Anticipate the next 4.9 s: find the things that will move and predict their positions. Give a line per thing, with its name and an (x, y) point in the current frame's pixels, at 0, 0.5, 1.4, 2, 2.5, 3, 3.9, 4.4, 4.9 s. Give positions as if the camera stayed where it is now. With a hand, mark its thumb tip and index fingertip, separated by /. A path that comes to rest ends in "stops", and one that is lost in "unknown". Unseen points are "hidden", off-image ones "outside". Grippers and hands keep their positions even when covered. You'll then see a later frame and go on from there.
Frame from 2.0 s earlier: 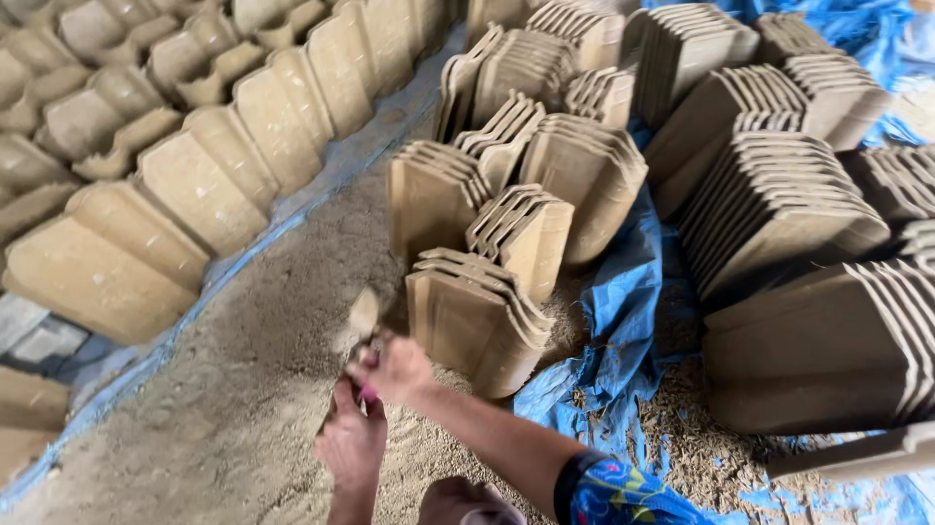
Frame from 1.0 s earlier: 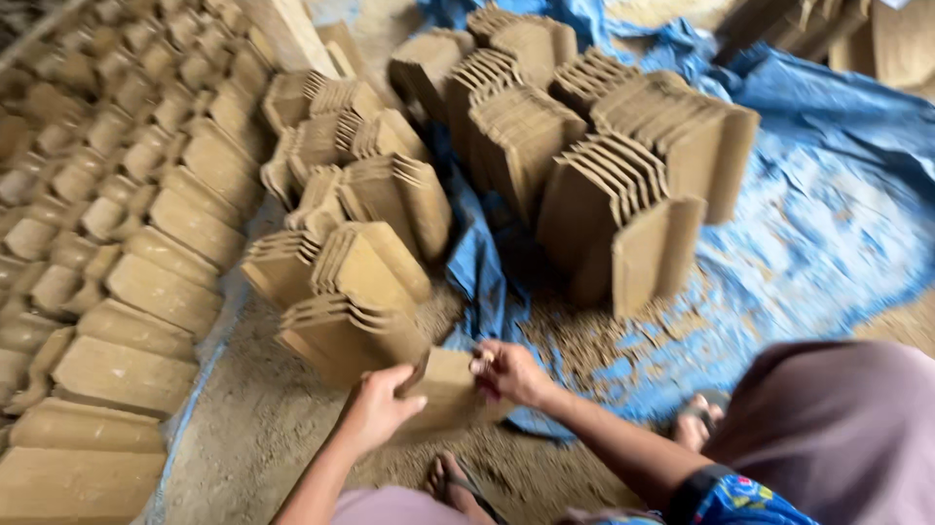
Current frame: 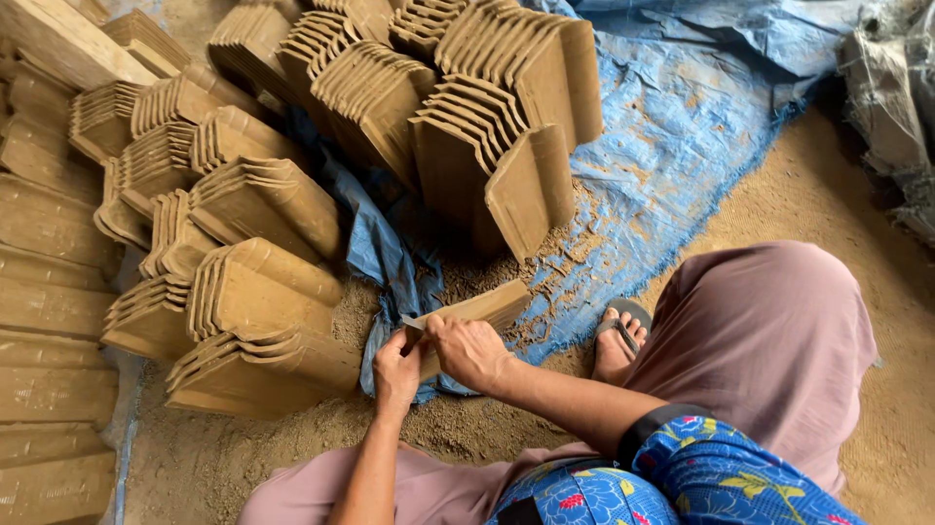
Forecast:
small knife with pink handle: (422, 324) (463, 321) (452, 322) (444, 322) (486, 297) (457, 309) (470, 312) (489, 306) (509, 299)
brown clay roof tile: (465, 327) (453, 336) (452, 342) (444, 337) (445, 340) (446, 337) (443, 341) (447, 340) (432, 344)
left hand: (427, 336)/(428, 335) (418, 350)/(413, 338) (406, 352)/(402, 338) (404, 346)/(401, 337) (401, 347)/(401, 341) (402, 347)/(404, 348) (401, 349)/(403, 345) (402, 346)/(401, 346) (366, 351)/(364, 354)
right hand: (441, 333)/(442, 339) (480, 325)/(473, 327) (576, 289)/(569, 309) (457, 329)/(457, 332) (497, 301)/(496, 313) (472, 312)/(471, 323) (484, 322)/(479, 328) (452, 343)/(456, 337) (518, 284)/(519, 308)

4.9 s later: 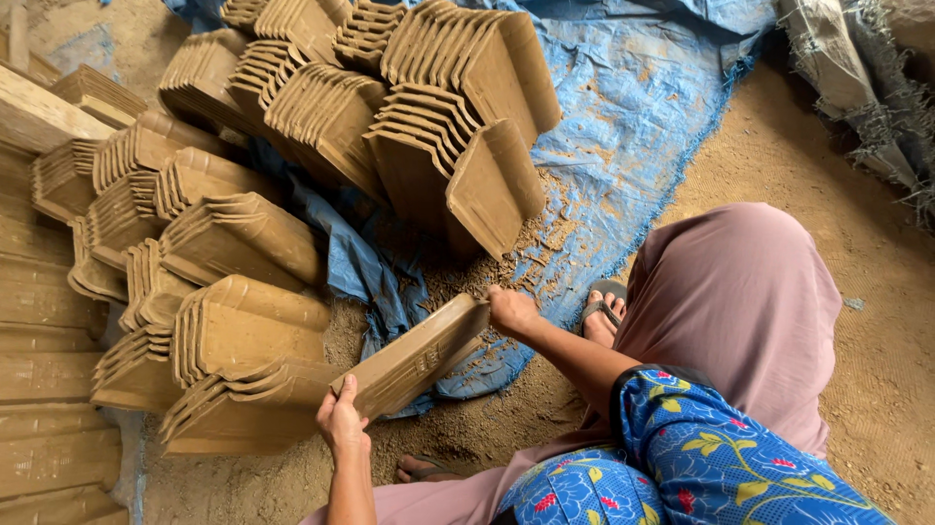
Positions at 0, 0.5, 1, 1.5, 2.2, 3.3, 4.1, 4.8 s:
small knife with pink handle: (486, 302) (483, 309) (480, 316) (477, 332) (480, 349) hidden (425, 313) (436, 300)
brown clay roof tile: (416, 359) (414, 363) (403, 372) (405, 383) (404, 388) (409, 360) (432, 353) (437, 354)
left hand: (350, 377)/(351, 380) (344, 381)/(343, 385) (324, 381)/(318, 407) (330, 407)/(330, 420) (331, 414)/(329, 426) (355, 378)/(348, 365) (406, 357)/(357, 316) (417, 359)/(366, 315)
right hand: (493, 286)/(497, 309) (507, 309)/(514, 328) (480, 317)/(476, 323) (480, 338)/(479, 348) (485, 358)/(486, 364) (476, 312)/(475, 306) (445, 316)/(443, 318) (446, 299)/(460, 310)

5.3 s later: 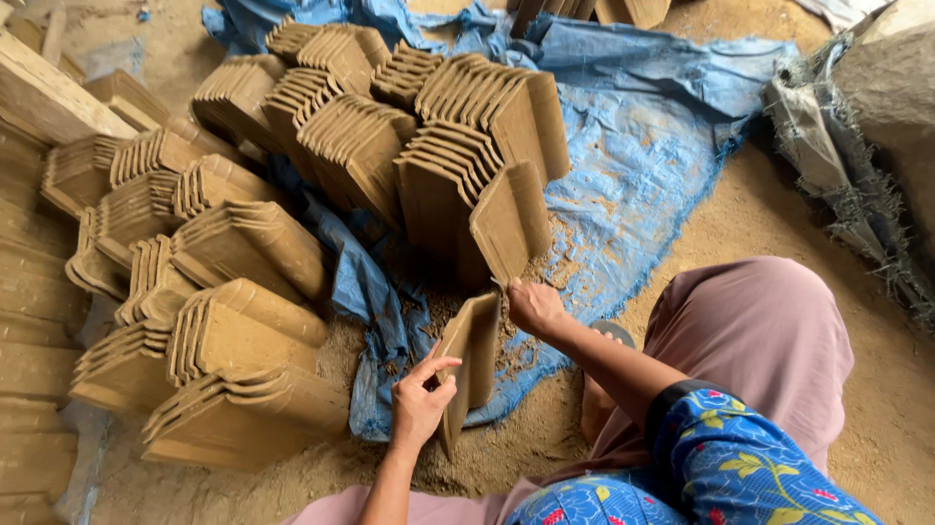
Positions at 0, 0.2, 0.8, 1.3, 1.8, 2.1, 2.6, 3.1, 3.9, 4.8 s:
small knife with pink handle: (503, 287) (491, 296) (453, 317) (435, 362) (423, 368) (425, 352) (425, 355) (409, 346) (470, 287) (463, 359)
brown clay roof tile: (467, 367) (466, 371) (455, 368) (453, 365) (449, 362) (439, 364) (434, 364) (440, 367) (443, 365) (428, 389)
left hand: (449, 382)/(459, 366) (448, 381)/(456, 364) (428, 369)/(401, 330) (420, 363)/(393, 329) (401, 362)/(389, 332) (391, 359)/(375, 333) (386, 360)/(368, 336) (400, 356)/(376, 330) (400, 364)/(378, 333) (452, 367)/(427, 363)
right hand: (521, 290)/(520, 303) (516, 305)/(507, 304) (455, 316)/(462, 339) (435, 361)/(452, 386) (421, 366)/(439, 392) (425, 350)/(435, 379) (424, 354)/(433, 378) (427, 351)/(427, 346) (481, 285)/(484, 299) (482, 364)/(471, 359)

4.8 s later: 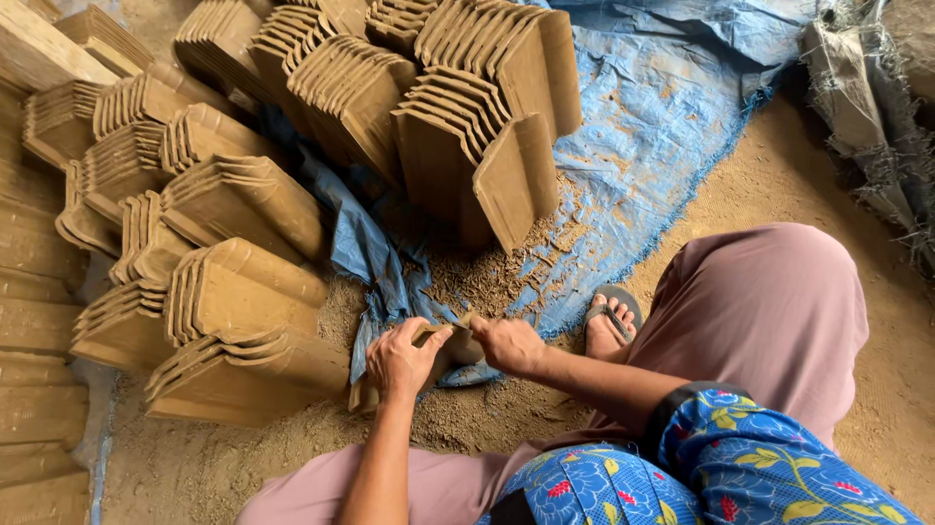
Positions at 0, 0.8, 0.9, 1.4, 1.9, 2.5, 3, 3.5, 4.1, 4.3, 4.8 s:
small knife with pink handle: (463, 324) (479, 317) (478, 317) (481, 313) (477, 316) (484, 316) (480, 314) (471, 326) (472, 327) (468, 328) (449, 341)
left hand: (451, 333)/(425, 328) (452, 340)/(428, 336) (452, 340)/(428, 336) (453, 337)/(430, 331) (456, 339)/(429, 334) (418, 347)/(415, 338) (403, 346)/(400, 337) (436, 353)/(409, 337) (446, 348)/(415, 333) stops
right hand: (482, 330)/(471, 324) (474, 318)/(474, 302) (474, 318)/(474, 302) (482, 315)/(480, 313) (482, 330)/(481, 305) (484, 306)/(480, 324) (483, 306)/(479, 326) (469, 321)/(476, 350) (471, 317)/(480, 340) (468, 325)/(474, 351) (477, 352)/(468, 355)

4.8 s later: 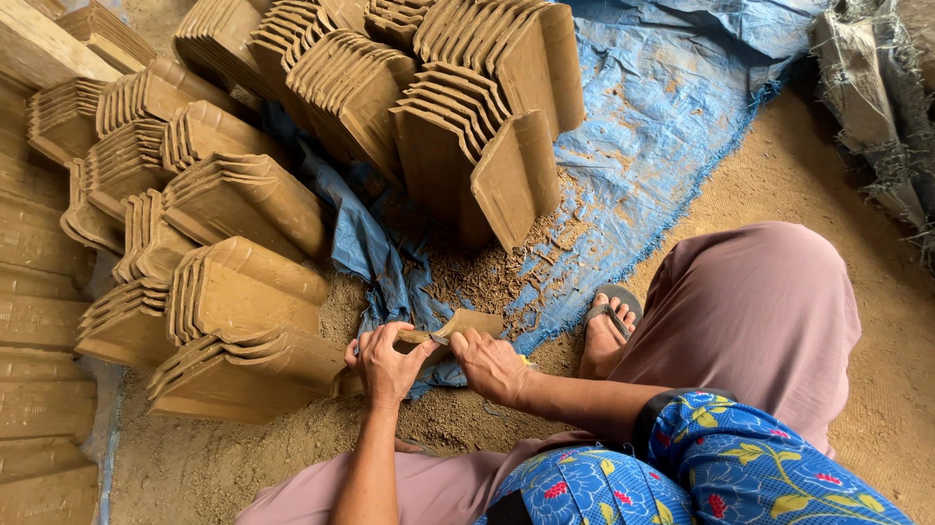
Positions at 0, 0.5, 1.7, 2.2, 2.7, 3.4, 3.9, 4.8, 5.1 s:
small knife with pink handle: (444, 341) (448, 331) (442, 328) (441, 329) (434, 331) (458, 324) hidden hidden hidden
brown clay roof tile: (427, 346) (429, 341) (408, 351) stops
left hand: (440, 342)/(410, 331) (441, 336)/(409, 328) (375, 354)/(357, 349) (369, 358)/(354, 351) (364, 362)/(348, 355) (356, 366)/(340, 356) stops
right hand: (472, 353)/(463, 355) (472, 342)/(465, 343) (460, 339)/(451, 343) (457, 338)/(452, 340) (456, 337)/(448, 340) (475, 330)/(468, 336) (470, 329)/(473, 331) (481, 326)/(488, 330) (452, 328)/(448, 336)

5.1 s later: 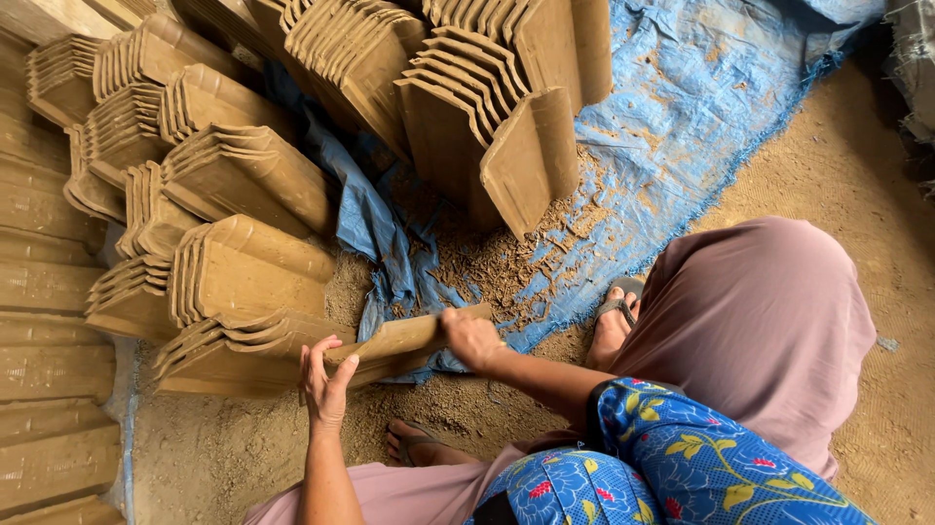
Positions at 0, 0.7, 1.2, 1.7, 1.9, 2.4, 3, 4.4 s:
small knife with pink handle: hidden hidden hidden (561, 116) (550, 109) (543, 96) (431, 244) (311, 281)
brown clay roof tile: (402, 344) (418, 324) (466, 305) (540, 166) (540, 170) (535, 167) (547, 165) (547, 165)
brown clay roof tile: (234, 367) (234, 367) (234, 367) (234, 367) (234, 367) (234, 367) (253, 369) (266, 378)
left hand: (351, 360)/(340, 346) (389, 342)/(354, 300) (415, 321)/(420, 310) (510, 191)/(510, 183) (501, 178)/(494, 155) (495, 183)/(494, 165) (215, 365)/(200, 348) (247, 361)/(218, 363)
right hand: (456, 321)/(451, 329) (395, 338)/(412, 310) (489, 258)/(501, 256) (577, 130)/(585, 127) (563, 118)/(563, 113) (549, 109)/(560, 103) (442, 258)/(441, 243) (323, 287)/(333, 285)

